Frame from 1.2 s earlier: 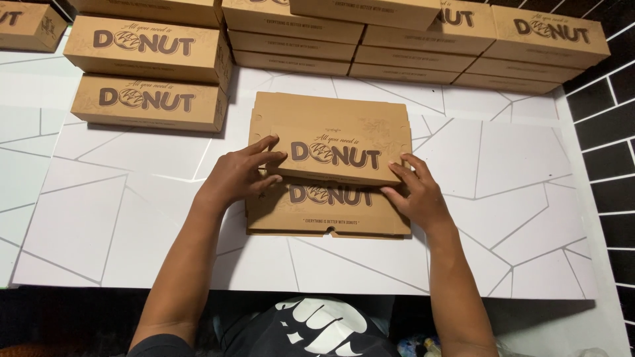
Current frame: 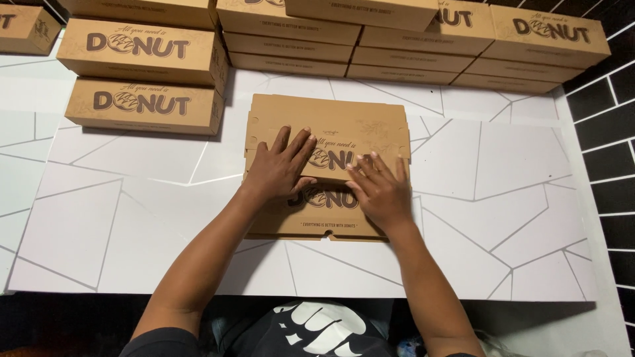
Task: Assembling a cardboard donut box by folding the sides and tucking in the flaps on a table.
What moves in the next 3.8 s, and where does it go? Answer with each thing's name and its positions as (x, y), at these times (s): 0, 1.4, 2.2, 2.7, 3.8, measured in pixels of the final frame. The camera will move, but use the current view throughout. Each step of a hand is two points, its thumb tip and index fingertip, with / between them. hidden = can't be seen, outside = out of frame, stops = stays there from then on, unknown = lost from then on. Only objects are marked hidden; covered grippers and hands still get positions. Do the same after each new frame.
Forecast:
brown cardboard donut box: (333, 159) (332, 159) (334, 138) (338, 139) (418, 129)
left hand: (316, 181)/(314, 138) (295, 182)/(293, 146) (280, 164)/(265, 130) (283, 165)/(269, 133) (282, 164)/(278, 138)
right hand: (348, 184)/(349, 170) (369, 191)/(376, 152) (389, 170)/(404, 143) (408, 155)/(410, 139) (482, 149)/(478, 146)

